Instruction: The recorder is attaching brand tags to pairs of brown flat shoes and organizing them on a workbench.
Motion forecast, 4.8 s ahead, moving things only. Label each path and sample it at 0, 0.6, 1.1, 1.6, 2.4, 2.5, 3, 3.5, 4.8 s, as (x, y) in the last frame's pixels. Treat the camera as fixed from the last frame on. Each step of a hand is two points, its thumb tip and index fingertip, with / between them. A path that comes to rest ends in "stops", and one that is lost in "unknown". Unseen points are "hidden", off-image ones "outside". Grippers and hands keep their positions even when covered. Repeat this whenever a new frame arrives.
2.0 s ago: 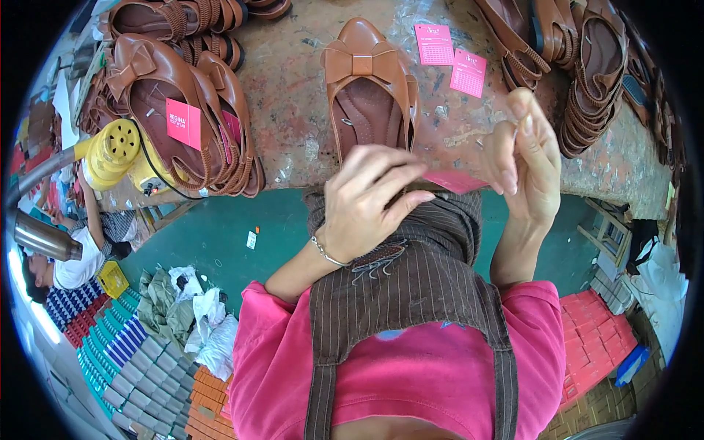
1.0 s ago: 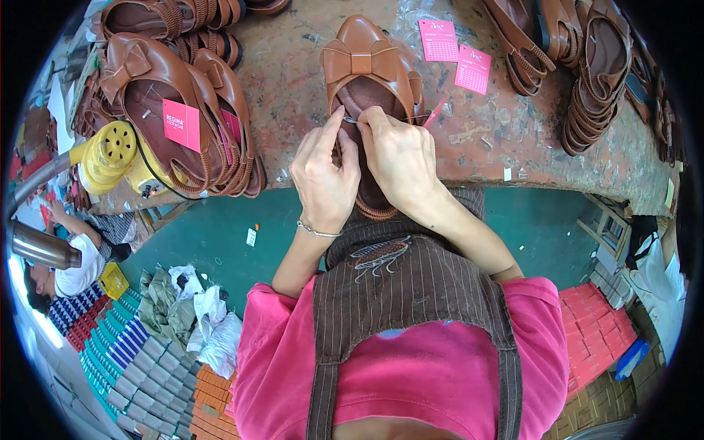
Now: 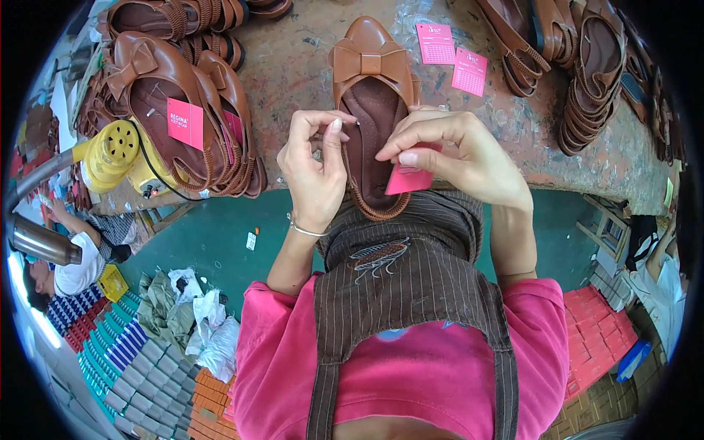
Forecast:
brown flat shoe with bow: (373, 115) (370, 105) (370, 108) (370, 109) (366, 111) (246, 81) (144, 109) (147, 101) (147, 101)
pink brand tag: (411, 172) (372, 158) (370, 159) (370, 160) (402, 152) (346, 136) (164, 127) (182, 118) (182, 118)
pink brand tag: (436, 44) (436, 44) (436, 44) (436, 44) (436, 44) (436, 44) (462, 56) (487, 83) (438, 145)
left hand: (338, 121)/(335, 120) (353, 142)/(349, 121) (350, 144)/(343, 120) (350, 143)/(343, 121) (335, 129)/(326, 143) (234, 118)/(229, 118) (144, 133)/(145, 126) (242, 131)/(226, 109) (348, 94)/(353, 64)
right hand: (399, 157)/(390, 152) (368, 138)/(371, 128) (363, 143)/(373, 132) (360, 143)/(372, 136) (468, 64)/(476, 61) (467, 63)/(475, 62) (496, 55)/(479, 40) (501, 110)/(497, 98) (364, 101)/(373, 101)

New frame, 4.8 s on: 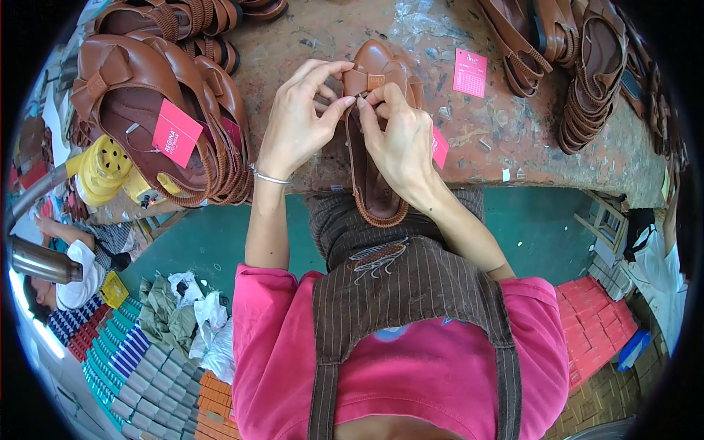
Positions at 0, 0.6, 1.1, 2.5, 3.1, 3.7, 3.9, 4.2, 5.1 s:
brown flat shoe with bow: (374, 134) (374, 133) (373, 134) (380, 138) (380, 138) (380, 138) (375, 139) (291, 90) (174, 105)
brown flat shoe with bow: (414, 88) (414, 88) (414, 88) (414, 88) (414, 88) (414, 88) (414, 88) (414, 88) (367, 141)
pink brand tag: (439, 147) (432, 137) (426, 128) (381, 130) (358, 112) (356, 112) (367, 127) (302, 112) (209, 158)
left hand: (348, 99)/(351, 68) (341, 61)/(347, 60) (342, 59)/(343, 61) (349, 69)/(361, 56) (348, 82)/(347, 50) (349, 80)/(329, 59) (349, 144)/(329, 130) (246, 143)/(230, 135) (137, 124)/(132, 112)
right hand: (364, 105)/(373, 105) (358, 100)/(365, 91) (367, 103)/(369, 86) (378, 99)/(371, 92) (365, 78)/(366, 71) (382, 90)/(384, 75) (501, 106)/(505, 102) (494, 95)/(495, 89) (366, 60)/(383, 55)

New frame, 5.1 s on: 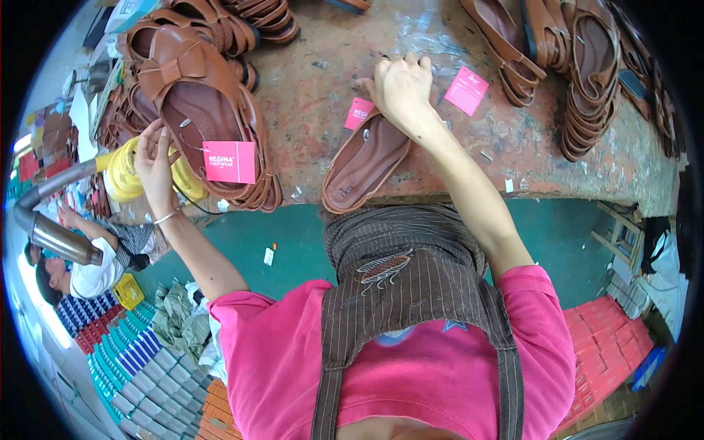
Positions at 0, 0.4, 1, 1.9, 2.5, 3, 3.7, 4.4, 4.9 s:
brown flat shoe with bow: (372, 152) (371, 147) (392, 150) (383, 159) (383, 163) (386, 162) (392, 147) stops
pink brand tag: (359, 113) (353, 112) (377, 147) (410, 198) (441, 182) (378, 170) (382, 179) (387, 171) (385, 178)
left hand: (171, 127)/(166, 116) (353, 149)/(352, 126) (369, 155)/(371, 139) (383, 154)/(373, 149) (385, 145)/(383, 143) (370, 130)/(375, 134) (360, 136)/(363, 137) (365, 152)/(362, 123) (368, 151)/(361, 122)
right hand: (375, 80)/(391, 75) (364, 48)/(365, 46) (398, 151)/(396, 141) (407, 146)/(404, 144) (430, 160)/(415, 147) (391, 150)/(385, 128) (382, 150)/(381, 143) (374, 146)/(378, 138) (372, 152)/(374, 144)

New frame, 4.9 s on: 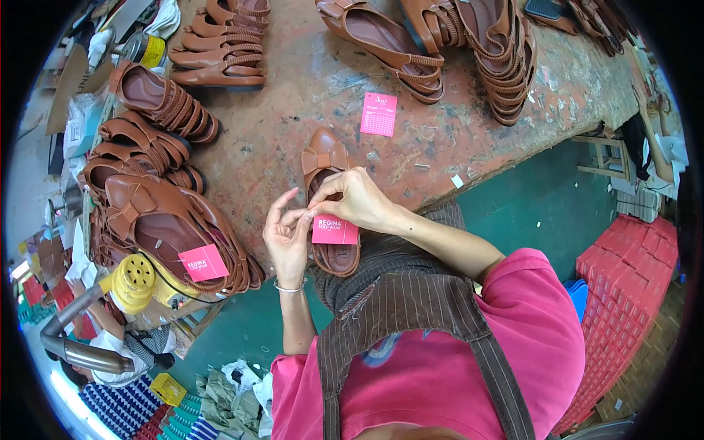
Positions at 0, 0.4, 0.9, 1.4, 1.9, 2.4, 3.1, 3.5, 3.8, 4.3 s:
brown flat shoe with bow: (331, 201) (330, 205) (144, 265) hidden hidden hidden hidden hidden hidden hidden
pink brand tag: (334, 229) (345, 208) (136, 255) hidden hidden hidden hidden hidden hidden hidden
pink brand tag: (378, 114) (377, 112) (361, 134) (313, 220) (294, 226) (300, 224) (309, 213) (322, 204) (363, 174) (483, 186)
left hand: (312, 211)/(296, 188) (302, 235)/(294, 226) (138, 282)/(137, 279) (284, 239)/(271, 230) (288, 233)/(281, 218) (299, 230)/(290, 213) (308, 220)/(301, 205) (310, 218)/(310, 203) (339, 167)/(334, 152) (362, 65)/(366, 56)
right hand: (315, 211)/(314, 203) (379, 122)/(381, 94) (365, 122)/(362, 109) (314, 201)/(310, 198) (330, 198)/(328, 192) (309, 205)/(311, 198) (317, 197)/(320, 192) (329, 196)/(319, 198) (408, 143)/(402, 139) (498, 126)/(494, 117)

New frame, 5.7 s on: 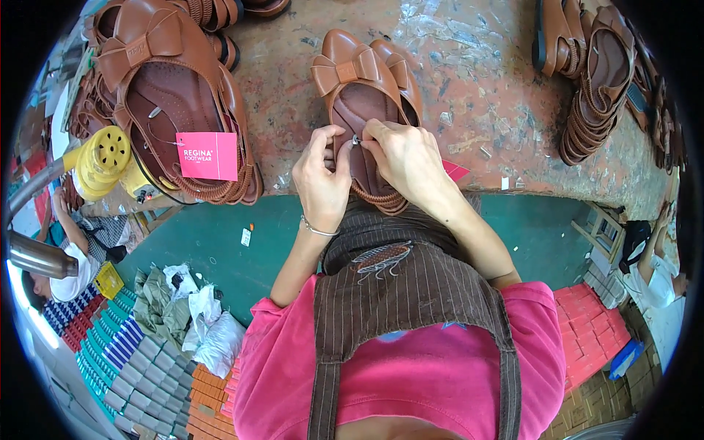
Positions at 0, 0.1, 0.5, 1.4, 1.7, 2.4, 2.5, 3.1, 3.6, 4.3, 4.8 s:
brown flat shoe with bow: (361, 115) (363, 115) (368, 117) (370, 110) (372, 107) (371, 112) (363, 110) (368, 119) (370, 125) (371, 120) (68, 180)
brown flat shoe with bow: (400, 93) (400, 93) (400, 93) (400, 93) (400, 93) (400, 93) (400, 93) (400, 93) (400, 93) (400, 93) (394, 129)
pink brand tag: (453, 170) (455, 171) (455, 167) (390, 166) (363, 167) (368, 165) (363, 167) (371, 163) (375, 165) (372, 152) (91, 205)
left hand: (346, 144)/(339, 131) (348, 145)/(341, 133) (349, 146)/(345, 142) (337, 138)/(336, 140) (313, 129)/(316, 129) (346, 135)/(349, 124) (345, 138)/(346, 123) (357, 130)/(352, 122) (368, 130)/(361, 123) (361, 142)/(343, 141) (68, 205)/(68, 191)
right hand: (374, 143)/(377, 139) (377, 143)/(377, 139) (376, 139)/(373, 136) (385, 148)/(385, 132) (351, 154)/(346, 129) (362, 130)/(365, 121) (359, 130)/(363, 121) (375, 125)/(376, 117) (383, 122)/(385, 115) (439, 105)/(435, 93) (422, 135)/(436, 116)

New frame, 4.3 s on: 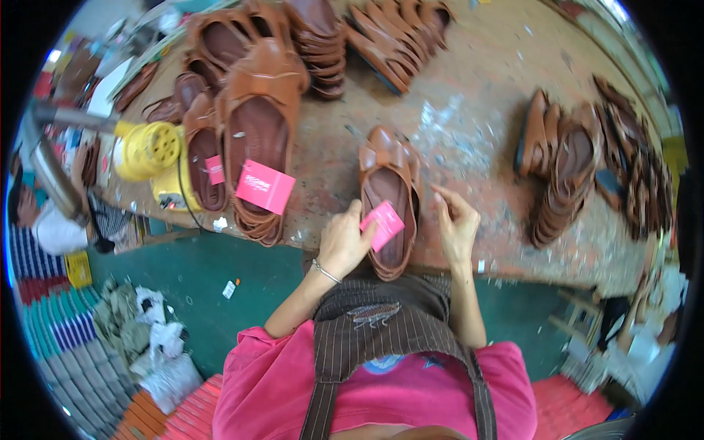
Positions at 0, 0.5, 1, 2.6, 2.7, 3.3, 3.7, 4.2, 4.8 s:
brown flat shoe with bow: (385, 200) (140, 138) (180, 126) (200, 120) (200, 120) hidden hidden hidden hidden
brown flat shoe with bow: (412, 187) (403, 209) (426, 177) (396, 160) (392, 158) (399, 161) (425, 156) stops
pink brand tag: (382, 224) (155, 171) (176, 143) (185, 148) stops
large stack of brown shoes: (570, 174) (570, 174) (570, 174) (570, 174) (570, 174) (570, 174) (576, 166) (595, 205) (587, 194)
left hand: (373, 217)/(359, 214) (132, 157)/(131, 147) (162, 134)/(160, 132) (303, 207)/(246, 181) (297, 203)/(243, 184) (269, 203)/(230, 191) (299, 218)/(254, 222) (483, 169)/(466, 109) (525, 133)/(511, 82)
right hand: (437, 197)/(435, 187) (420, 219)/(433, 207) (425, 204)/(443, 173) (427, 188)/(434, 158) (421, 187)/(433, 159) (421, 193)/(432, 165) (541, 200)/(573, 184) (550, 219)/(579, 231) (542, 214)/(572, 225)

